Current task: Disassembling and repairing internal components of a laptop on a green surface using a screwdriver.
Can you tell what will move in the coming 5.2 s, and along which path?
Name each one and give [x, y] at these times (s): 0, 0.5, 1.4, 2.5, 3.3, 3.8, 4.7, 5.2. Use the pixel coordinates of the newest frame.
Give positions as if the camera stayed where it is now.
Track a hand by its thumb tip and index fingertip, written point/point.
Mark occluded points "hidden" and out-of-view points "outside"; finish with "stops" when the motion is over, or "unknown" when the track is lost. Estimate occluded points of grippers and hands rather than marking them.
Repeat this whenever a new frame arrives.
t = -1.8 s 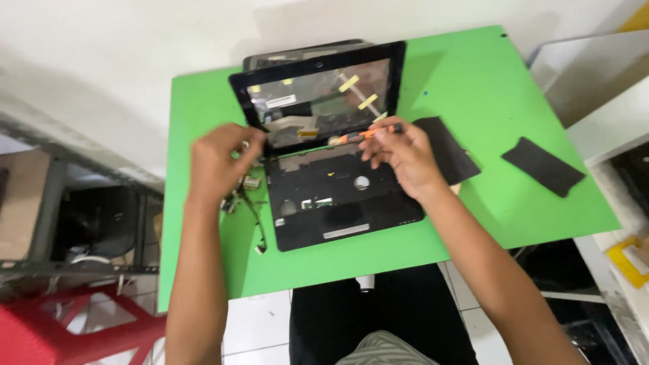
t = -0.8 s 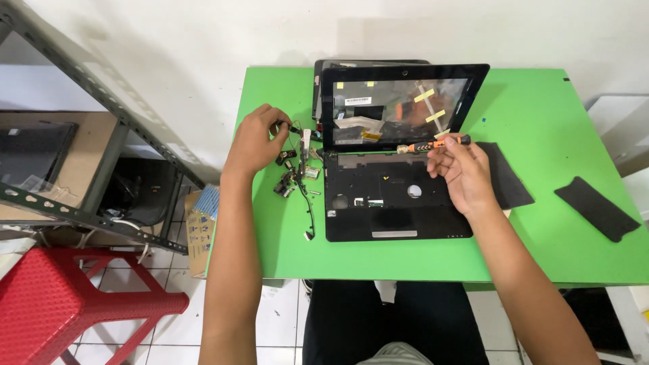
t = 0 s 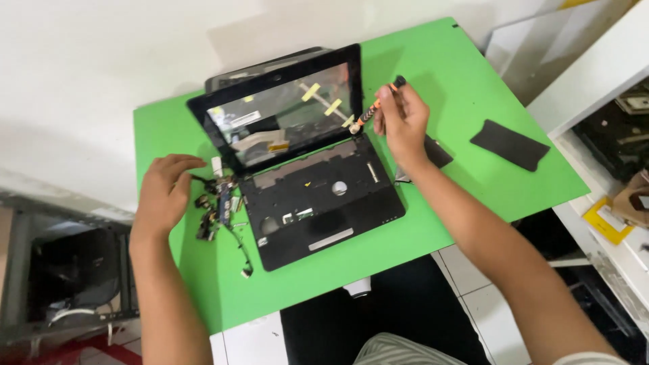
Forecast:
orange and black screwdriver: [376, 105] [401, 98] [389, 119] [346, 137] [333, 145] [347, 125] stops
short black cable with silver end: [201, 179] [202, 177] [204, 173] hidden [178, 170] stops
small silver metal piece: hidden hidden hidden [230, 161] [284, 158] [251, 173] [215, 166] [220, 173]
left hand: [185, 175]/[208, 166] [237, 178]/[226, 169] [211, 169]/[211, 163] [226, 159]/[227, 153] [285, 171]/[288, 173] [253, 164]/[254, 159] [219, 170]/[216, 164] [230, 176]/[227, 171]
right hand: [382, 90]/[377, 96] [399, 84]/[401, 98] [387, 102]/[388, 113] [354, 135]/[349, 129] [345, 149]/[340, 139] [363, 124]/[356, 120] [363, 118]/[357, 120] [363, 115]/[357, 119]

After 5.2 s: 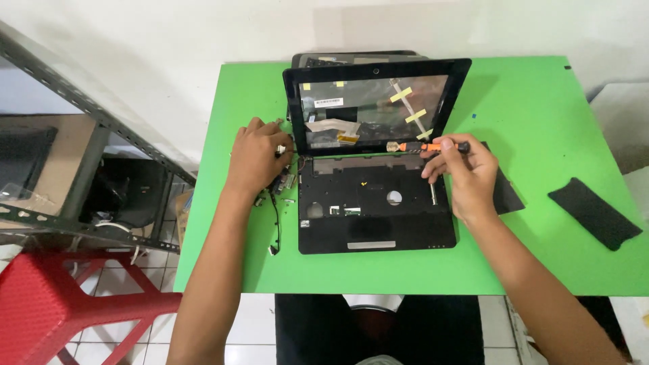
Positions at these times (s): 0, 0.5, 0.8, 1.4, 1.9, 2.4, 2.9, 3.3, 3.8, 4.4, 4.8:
orange and black screwdriver: [427, 147] [423, 149] [425, 149] [423, 152] [419, 153] [401, 166] [393, 172] [404, 166] [406, 162] [292, 151] [278, 166]
left hand: [289, 156]/[288, 151] [303, 143]/[312, 136] [286, 132]/[291, 129] [285, 162]/[289, 154] [314, 151]/[311, 139] [350, 177]/[352, 167] [355, 181]/[352, 160] [308, 153]/[306, 145] [268, 158]/[271, 149] [254, 138]/[255, 141] [258, 144]/[261, 143]
right hand: [446, 139]/[436, 141] [441, 144]/[430, 144] [443, 143]/[433, 143] [439, 145]/[430, 145] [436, 148]/[429, 144] [419, 164]/[410, 155] [409, 174]/[402, 166] [419, 165]/[411, 160] [418, 158]/[411, 154] [291, 154]/[286, 145] [291, 182]/[284, 172]

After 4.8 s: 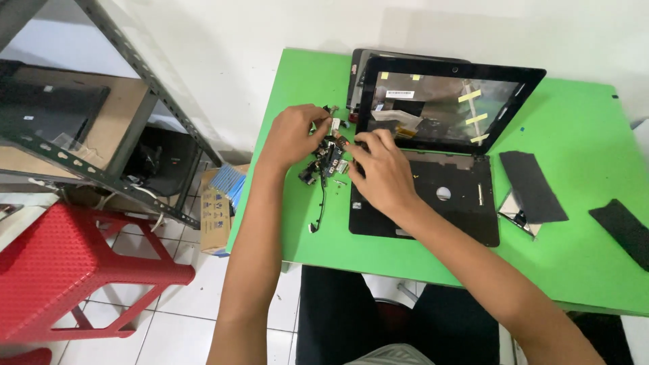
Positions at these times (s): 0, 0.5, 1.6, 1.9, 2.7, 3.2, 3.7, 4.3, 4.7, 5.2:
orange and black screwdriver: [345, 145] [342, 145] [326, 151] [329, 139] [326, 106] [427, 142] [423, 150] stops
thin metal screwdriver bit: hidden hidden [416, 153] [411, 156] [428, 143] [461, 135] [450, 140] [462, 137] [452, 141] [453, 138]
left hand: [329, 122]/[329, 122] [335, 125]/[334, 123] [330, 132]/[327, 140] [335, 130]/[330, 137] [336, 99]/[336, 86] [446, 153]/[447, 135] [446, 151]/[447, 137] [445, 153]/[446, 140] [444, 151]/[445, 138] [439, 148]/[441, 135]
right hand: [354, 161]/[350, 151] [344, 185]/[348, 184] [417, 159]/[421, 156] [413, 161]/[417, 159] [430, 152]/[428, 136] [455, 141]/[456, 132] [452, 143]/[449, 136] [461, 142]/[464, 129] [459, 144]/[459, 133] [473, 139]/[480, 119]

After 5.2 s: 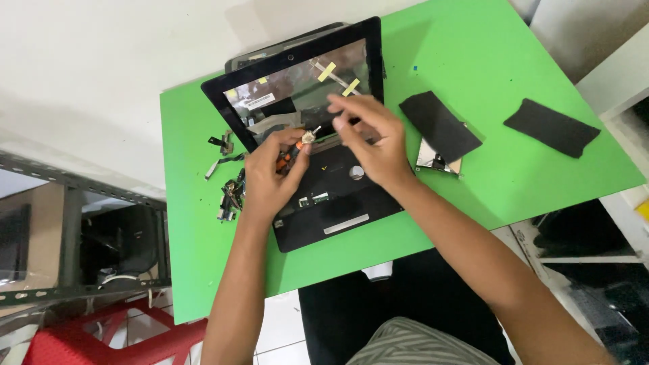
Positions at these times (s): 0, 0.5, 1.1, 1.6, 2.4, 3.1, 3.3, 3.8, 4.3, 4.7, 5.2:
orange and black screwdriver: [290, 154] [282, 145] [294, 149] [301, 153] [302, 157] [304, 158] [303, 154] [302, 159] [315, 147] [321, 142] [332, 127]
dark gray cloth: [440, 126] [428, 101] [344, 121] [359, 122] [351, 135] [346, 134] [352, 131] [338, 144] [342, 135] [355, 126] [370, 120]
thin metal screwdriver bit: [316, 129] [301, 108] [317, 119] [325, 124] [327, 132] hidden hidden hidden hidden hidden hidden
left hand: [308, 145]/[302, 132] [290, 140]/[287, 124] [308, 147]/[303, 133] [311, 151]/[308, 137] [316, 152]/[317, 137] [314, 156]/[314, 144] [311, 153]/[313, 142] [317, 154]/[317, 141] [322, 157]/[321, 139] [326, 160]/[320, 136] [327, 161]/[323, 136]
right hand: [336, 121]/[331, 100] [426, 108]/[427, 97] [348, 126]/[325, 109] [359, 122]/[342, 103] [348, 129]/[334, 114] [333, 130]/[333, 119] [341, 124]/[340, 116] [322, 144]/[321, 131] [341, 133]/[336, 125] [351, 122]/[347, 108] [366, 110]/[355, 99]

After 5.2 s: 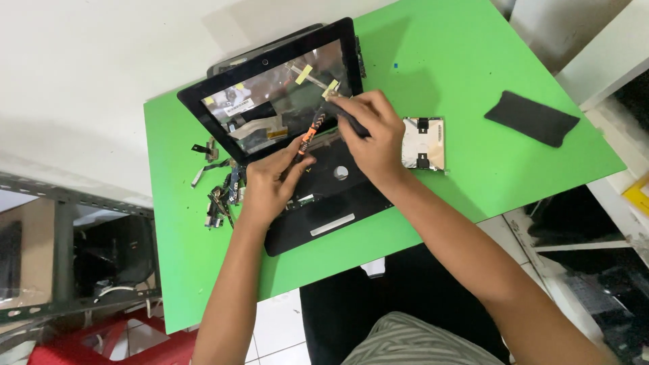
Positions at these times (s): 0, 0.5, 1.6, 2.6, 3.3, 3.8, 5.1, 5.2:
orange and black screwdriver: [313, 127] [314, 118] [297, 111] [300, 115] [311, 120] [319, 114] [233, 135] [231, 134]
dark gray cloth: [348, 118] [338, 123] [314, 154] [336, 142] [323, 159] [333, 142] [326, 187] [331, 170]
thin metal screwdriver bit: hidden [335, 79] hidden [313, 75] [332, 88] [332, 81] hidden hidden
left hand: [311, 160]/[304, 135] [308, 157]/[303, 132] [277, 143]/[300, 157] [281, 143]/[302, 156] [287, 149]/[307, 150] [312, 153]/[304, 128] [239, 136]/[250, 136] [237, 136]/[251, 137]
right hand: [345, 108]/[333, 97] [332, 118]/[322, 109] [297, 156]/[285, 137] [320, 131]/[312, 126] [302, 155]/[298, 152] [309, 141]/[312, 123] [318, 187]/[309, 186] [324, 168]/[317, 166]

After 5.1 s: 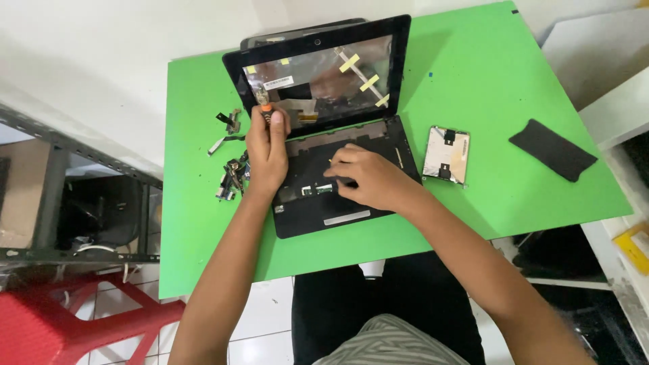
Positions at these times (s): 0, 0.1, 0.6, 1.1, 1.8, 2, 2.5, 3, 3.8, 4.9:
orange and black screwdriver: [267, 112] [265, 110] [269, 107] [253, 109] [258, 114] [258, 114] [260, 113] [261, 109] [262, 110] [266, 110]
dark gray cloth: [346, 181] [353, 166] [336, 178] [281, 159] [277, 218] [276, 237] [285, 231] [380, 191] [384, 203] [420, 171]
thin metal screwdriver bit: hidden hidden [263, 84] [238, 79] [245, 80] [246, 80] [248, 79] [252, 79] [251, 81] [260, 78]
left hand: [273, 114]/[283, 116] [271, 113]/[283, 117] [276, 110]/[287, 117] [253, 108]/[274, 112] [256, 108]/[276, 114] [256, 107]/[276, 114] [260, 107]/[279, 113] [262, 108]/[278, 114] [263, 109]/[280, 114] [269, 107]/[284, 116]
right hand: [338, 180]/[329, 178] [348, 162]/[341, 159] [325, 172]/[322, 174] [289, 167]/[284, 168] [288, 227]/[280, 226] [284, 239]/[275, 239] [297, 234]/[288, 236] [387, 194]/[377, 187] [395, 208]/[383, 205] [416, 163]/[409, 158]

